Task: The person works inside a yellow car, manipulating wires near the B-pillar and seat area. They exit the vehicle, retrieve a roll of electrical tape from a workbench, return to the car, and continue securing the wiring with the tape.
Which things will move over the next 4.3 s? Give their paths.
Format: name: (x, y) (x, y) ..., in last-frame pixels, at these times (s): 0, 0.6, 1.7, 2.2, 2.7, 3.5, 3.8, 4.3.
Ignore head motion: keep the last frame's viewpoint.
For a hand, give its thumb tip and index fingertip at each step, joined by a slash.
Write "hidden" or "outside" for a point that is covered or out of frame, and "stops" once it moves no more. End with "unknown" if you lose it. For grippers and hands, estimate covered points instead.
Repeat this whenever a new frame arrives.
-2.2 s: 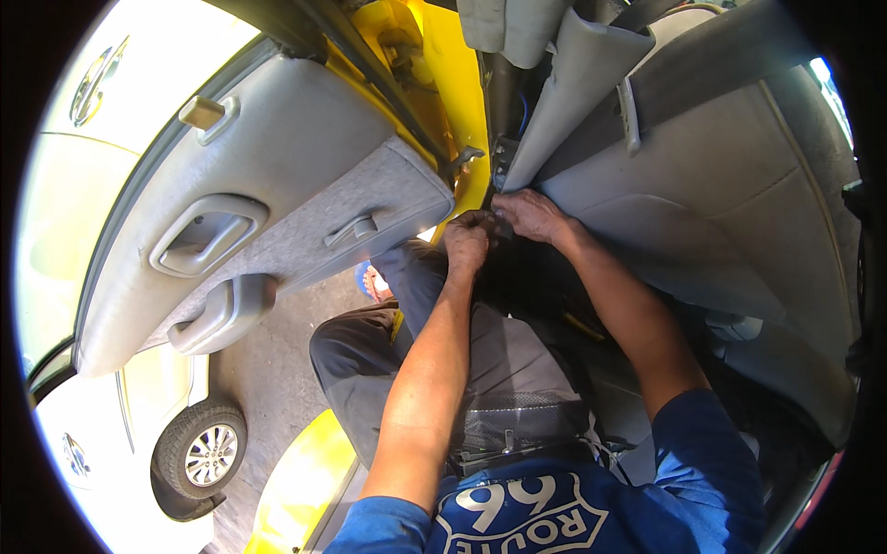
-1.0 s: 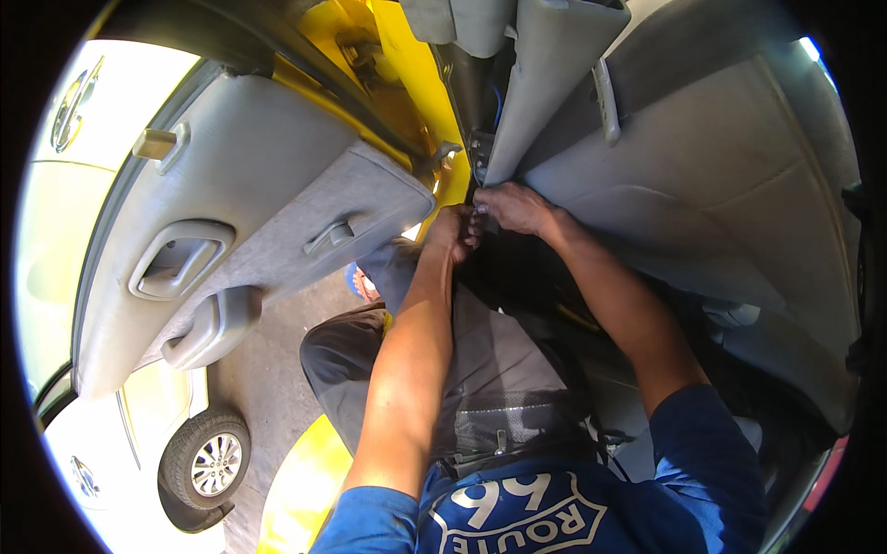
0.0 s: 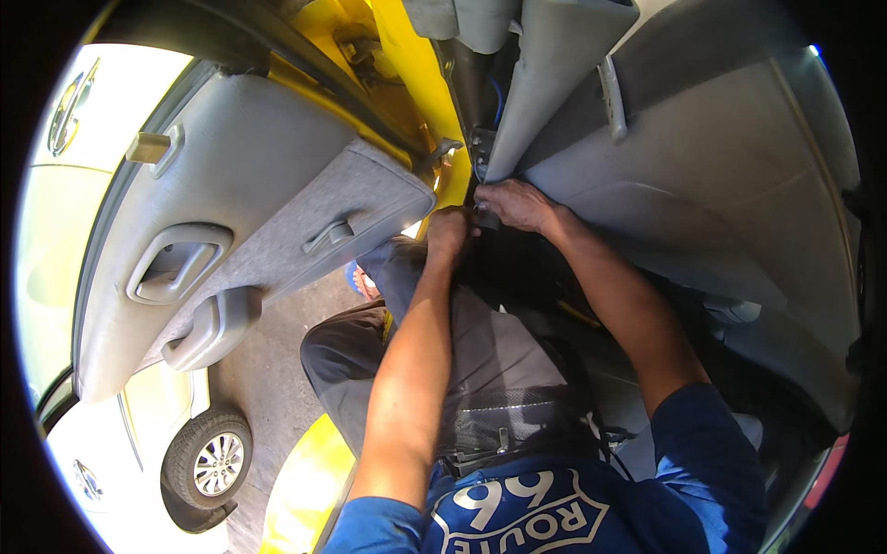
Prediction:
small black and silver tool: hidden hidden hidden hidden (611, 434) hidden hidden (571, 302)
left hand: (468, 208)/(472, 213) (474, 209)/(472, 203) (473, 212)/(476, 209) (458, 203)/(454, 202) (449, 186)/(444, 194) (452, 250)/(450, 226) (320, 305)/(316, 295) (337, 310)/(329, 299)
right hand: (483, 207)/(479, 202) (485, 206)/(482, 200) (485, 207)/(477, 200) (575, 278)/(558, 251) (700, 396)/(703, 377) (600, 439)/(611, 429) (597, 357)/(600, 345) (571, 292)/(561, 293)

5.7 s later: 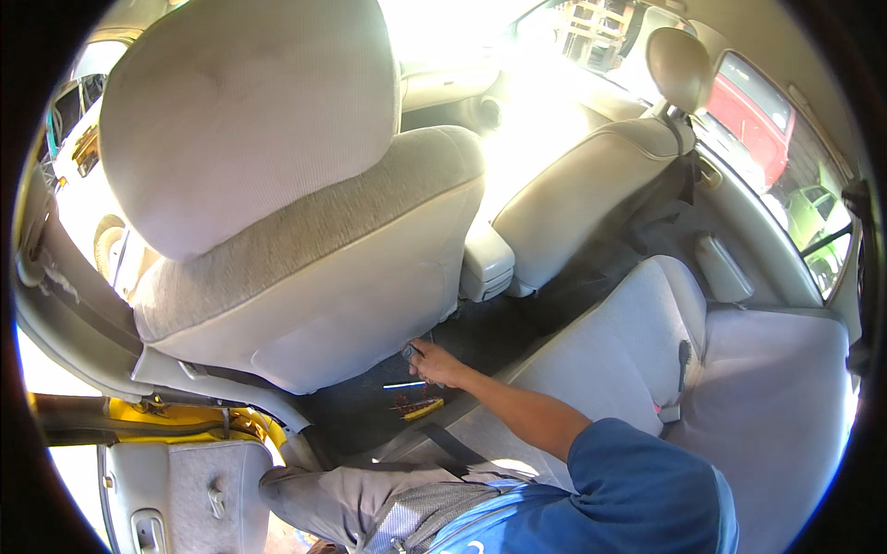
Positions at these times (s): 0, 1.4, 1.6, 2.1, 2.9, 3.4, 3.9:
small black and silver tool: (412, 353) hidden hidden (393, 381) hidden hidden hidden
left hand: outside (335, 546)/(334, 549) (337, 548)/(336, 552) outside (324, 538)/(323, 542) stops
right hand: (413, 360)/(405, 353) (411, 370)/(404, 366) (405, 378)/(400, 373) (386, 380)/(387, 378) (404, 382)/(404, 385) (418, 370)/(412, 358) (414, 371)/(414, 365)

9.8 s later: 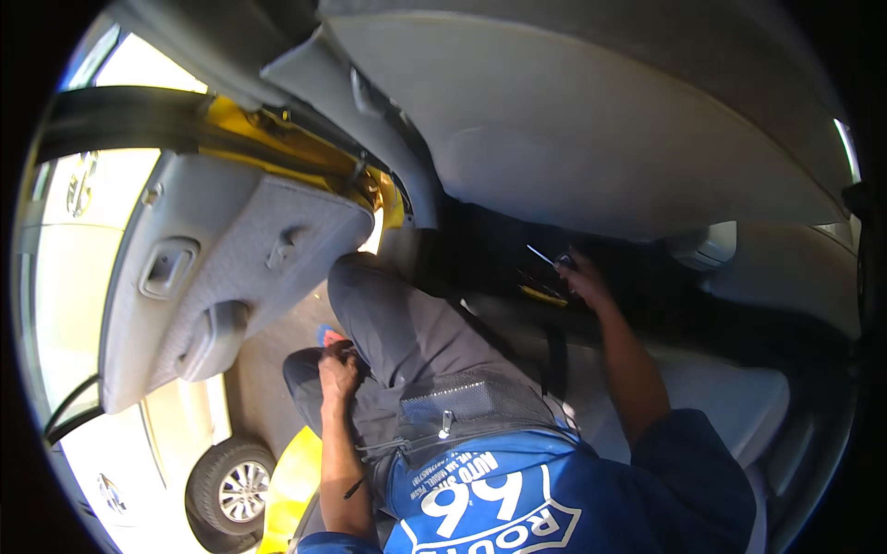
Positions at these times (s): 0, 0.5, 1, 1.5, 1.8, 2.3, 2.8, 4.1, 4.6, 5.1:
bundle of hand tools (yellow utility knife, test light with red coiled wire): (542, 281) (542, 281) (553, 268) (553, 272) (555, 269) (534, 270) (437, 283) (246, 390) (159, 418) (161, 435)
left hand: (349, 355)/(348, 346) (353, 348)/(348, 337) (363, 353)/(356, 342) (338, 378)/(333, 367) (314, 421)/(307, 412) (317, 421)/(313, 410) (332, 437)/(321, 430) (296, 439)/(290, 431) (285, 439)/(279, 429) (288, 513)/(275, 508)
right hand: (557, 262)/(560, 262) (561, 291)/(571, 285) (566, 296)/(578, 284) (578, 287)/(581, 283) (578, 278)/(581, 273) (564, 284)/(574, 282) (518, 273)/(539, 244) (325, 359)/(339, 330) (213, 395)/(228, 366) (164, 433)/(174, 425)

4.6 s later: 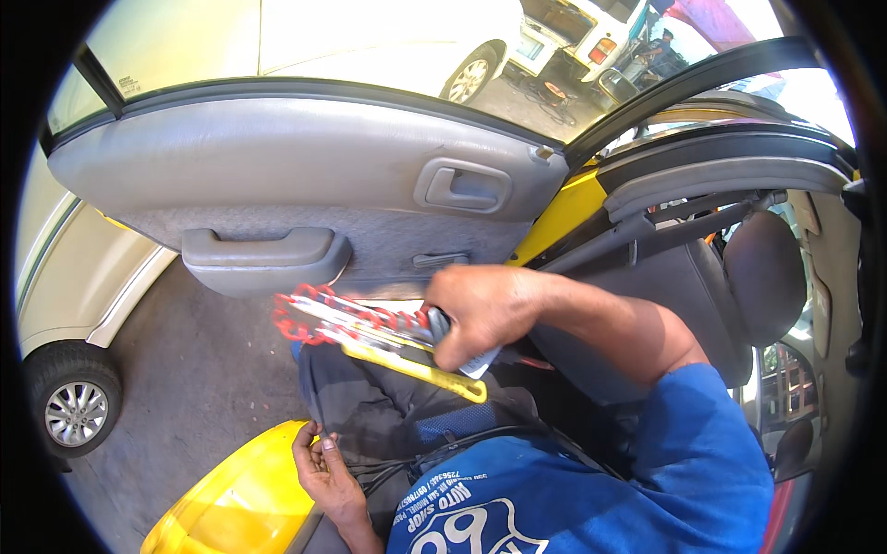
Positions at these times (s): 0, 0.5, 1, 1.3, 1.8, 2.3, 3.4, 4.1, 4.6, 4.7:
bundle of hand tools (yellow utility knife, test light with red coiled wire): (402, 346) (158, 321) (122, 370) (114, 370) (100, 302) hidden hidden hidden hidden hidden
left hand: (326, 442)/(314, 426) (299, 538)/(277, 527) outside outside (303, 529)/(296, 534) (319, 494)/(313, 502) (249, 509)/(251, 518) (130, 546)/(147, 552) unknown
right hand: (445, 362)/(449, 342) (165, 327)/(182, 328) (126, 365)/(135, 374) (119, 366)/(128, 380) (108, 295)/(115, 312) unknown

